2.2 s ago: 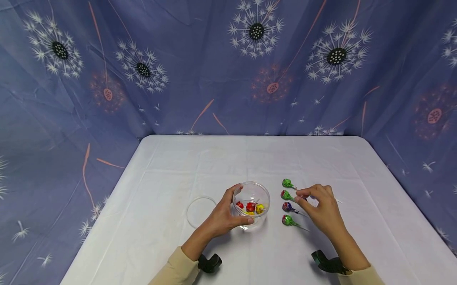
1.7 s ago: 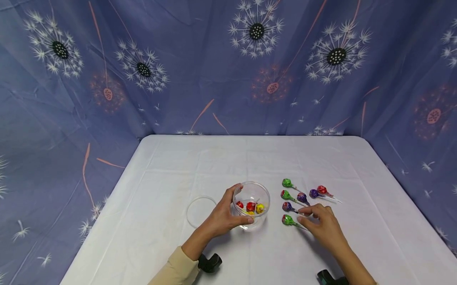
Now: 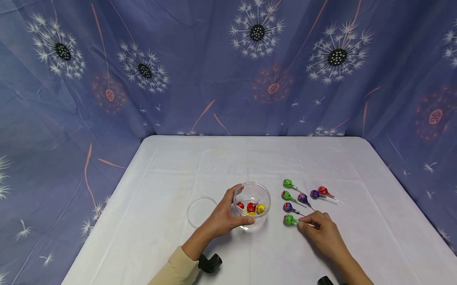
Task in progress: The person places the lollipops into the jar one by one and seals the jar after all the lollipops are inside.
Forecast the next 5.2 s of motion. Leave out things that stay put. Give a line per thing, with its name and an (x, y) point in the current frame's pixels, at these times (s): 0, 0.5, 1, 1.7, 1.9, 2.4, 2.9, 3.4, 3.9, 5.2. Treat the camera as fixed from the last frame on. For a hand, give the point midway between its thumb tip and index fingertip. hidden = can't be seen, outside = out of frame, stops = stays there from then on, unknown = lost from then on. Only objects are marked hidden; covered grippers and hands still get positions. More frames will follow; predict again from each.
green lollipop: (288, 220) (287, 209) (280, 197) (257, 193) (252, 195) (245, 197) (241, 207) (237, 214) stops
right hand: (305, 225) (302, 214) (297, 200) (271, 192) (264, 194) (254, 196) (251, 194) (257, 194) (279, 193) (305, 208)

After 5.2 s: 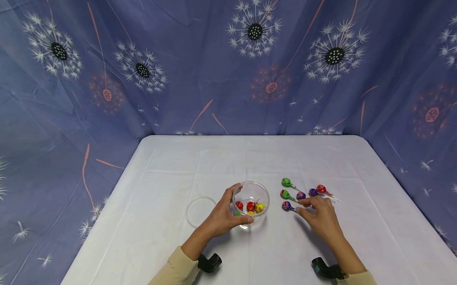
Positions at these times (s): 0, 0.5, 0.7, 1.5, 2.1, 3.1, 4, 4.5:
purple lollipop: (286, 206) (286, 206) (286, 206) (286, 207) (285, 202) (272, 191) (249, 197) (246, 201)
right hand: (303, 207) (301, 212) (302, 212) (302, 214) (303, 207) (289, 192) (260, 194) (253, 198)

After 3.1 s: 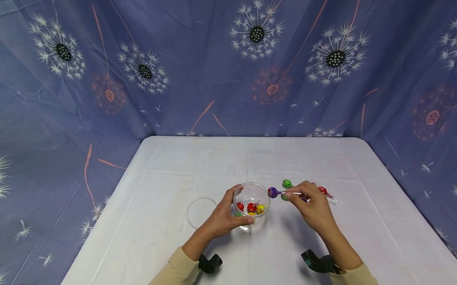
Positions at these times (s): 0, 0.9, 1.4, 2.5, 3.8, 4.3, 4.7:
purple lollipop: (273, 192) (250, 197) (247, 202) (248, 212) stops
right hand: (290, 193) (262, 195) (254, 198) (262, 193) (304, 192) (304, 200) (310, 202)

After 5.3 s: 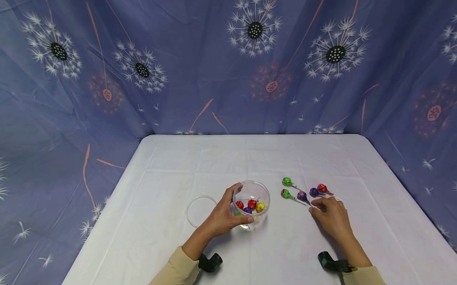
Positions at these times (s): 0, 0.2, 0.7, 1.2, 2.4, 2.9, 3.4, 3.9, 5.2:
purple lollipop: (301, 196) (301, 196) (303, 196) (304, 195) (274, 187) (258, 191) (250, 198) (247, 201) (245, 204)
right hand: (317, 208) (317, 208) (320, 207) (323, 201) (295, 186) (275, 186) (259, 192) (251, 196) (283, 183)

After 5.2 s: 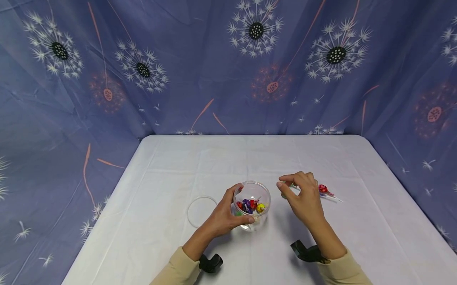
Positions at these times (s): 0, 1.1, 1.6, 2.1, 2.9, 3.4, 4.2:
green and red lollipop: (287, 194) (287, 194) (287, 194) (287, 194) (286, 194) (285, 195) (278, 186)
right hand: (284, 183) (305, 188) (302, 197) (304, 201) (304, 203) (304, 201) (298, 190)

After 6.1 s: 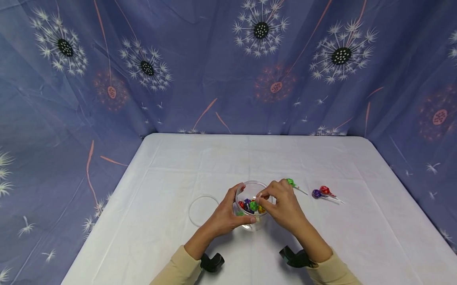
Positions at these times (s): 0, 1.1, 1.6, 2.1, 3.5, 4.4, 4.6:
green lollipop: (290, 182) (290, 182) (290, 182) (290, 182) (290, 183) (285, 174) (280, 173)
right hand: (261, 201) (278, 188) (293, 180) (304, 179) (307, 190) (304, 182) (300, 180)

